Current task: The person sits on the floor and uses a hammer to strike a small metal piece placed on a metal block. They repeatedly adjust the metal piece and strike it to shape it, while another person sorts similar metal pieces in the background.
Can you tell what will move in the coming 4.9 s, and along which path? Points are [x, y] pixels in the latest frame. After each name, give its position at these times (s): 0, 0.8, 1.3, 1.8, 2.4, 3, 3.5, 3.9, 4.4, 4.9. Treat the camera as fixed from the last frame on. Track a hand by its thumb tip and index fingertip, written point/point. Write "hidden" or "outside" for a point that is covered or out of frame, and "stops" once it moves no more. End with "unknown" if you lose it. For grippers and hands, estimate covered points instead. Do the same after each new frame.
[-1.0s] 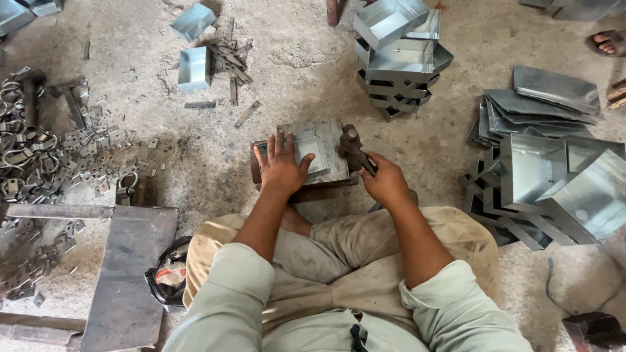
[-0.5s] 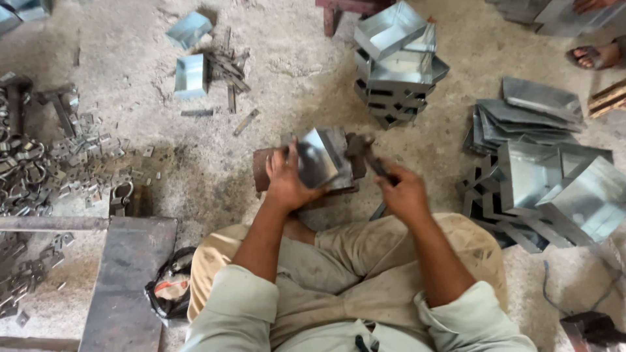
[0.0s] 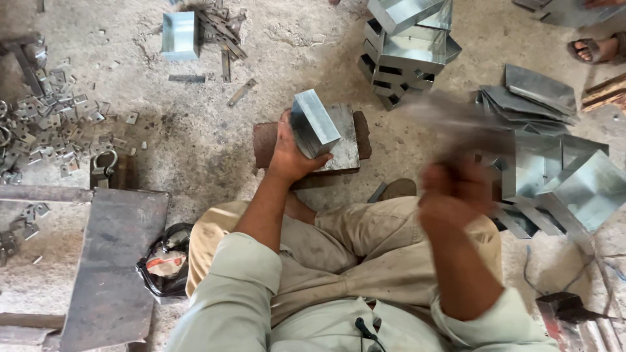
open sheet metal box: [313, 124] [305, 127] [310, 120] [306, 120] [309, 142] [300, 149] [314, 157] [291, 154] [310, 140] [313, 144]
ball-peen hammer: [458, 137] [356, 142] [381, 129] [346, 137] [380, 137] [375, 139] [397, 142] [393, 143] [425, 137] [431, 150]
left hand: [330, 158]/[294, 107] [325, 161]/[285, 113] [326, 156]/[280, 108] [325, 156]/[279, 107] [319, 160]/[280, 110] [313, 162]/[280, 121] [310, 173]/[312, 120] [279, 140]/[283, 132] [299, 129]/[304, 123] [305, 138]/[316, 127]
right hand: [437, 162]/[450, 150] [368, 168]/[377, 147] [378, 160]/[390, 139] [360, 163]/[365, 144] [382, 164]/[397, 140] [379, 159]/[385, 143] [392, 155]/[399, 145] [389, 157]/[396, 145] [419, 161]/[436, 142] [419, 174]/[435, 163]

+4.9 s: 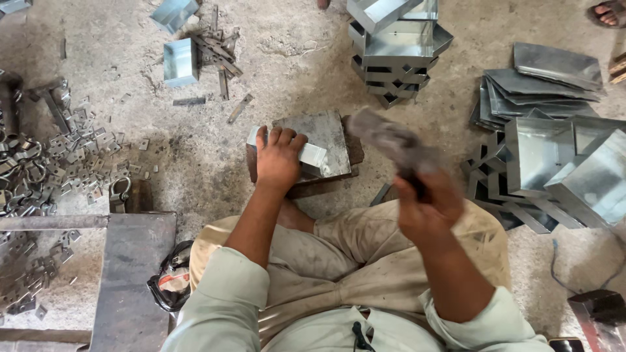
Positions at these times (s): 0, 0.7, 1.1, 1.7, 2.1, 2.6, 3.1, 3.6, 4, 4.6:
open sheet metal box: [301, 156] [329, 148] [327, 147] [329, 148] [329, 145] [313, 150] [307, 146] [305, 146] [304, 154] [233, 78]
ball-peen hammer: [403, 156] [462, 92] [304, 120] [307, 136] [306, 148] [461, 80] [389, 111] [367, 135] [363, 167] [358, 169]
left hand: [293, 151]/[302, 139] [307, 154]/[300, 144] [306, 153]/[300, 143] [307, 151]/[298, 138] [306, 151]/[298, 135] [294, 148]/[291, 136] [291, 147]/[286, 137] [289, 146]/[278, 132] [288, 154]/[260, 126] [213, 91]/[199, 91]
right hand: [394, 181]/[407, 169] [423, 151]/[449, 121] [319, 149]/[317, 126] [324, 159]/[322, 139] [326, 166]/[320, 148] [438, 136]/[455, 108] [387, 145]/[394, 125] [375, 156]/[380, 138] [365, 180]/[368, 164] [364, 183]/[369, 163]

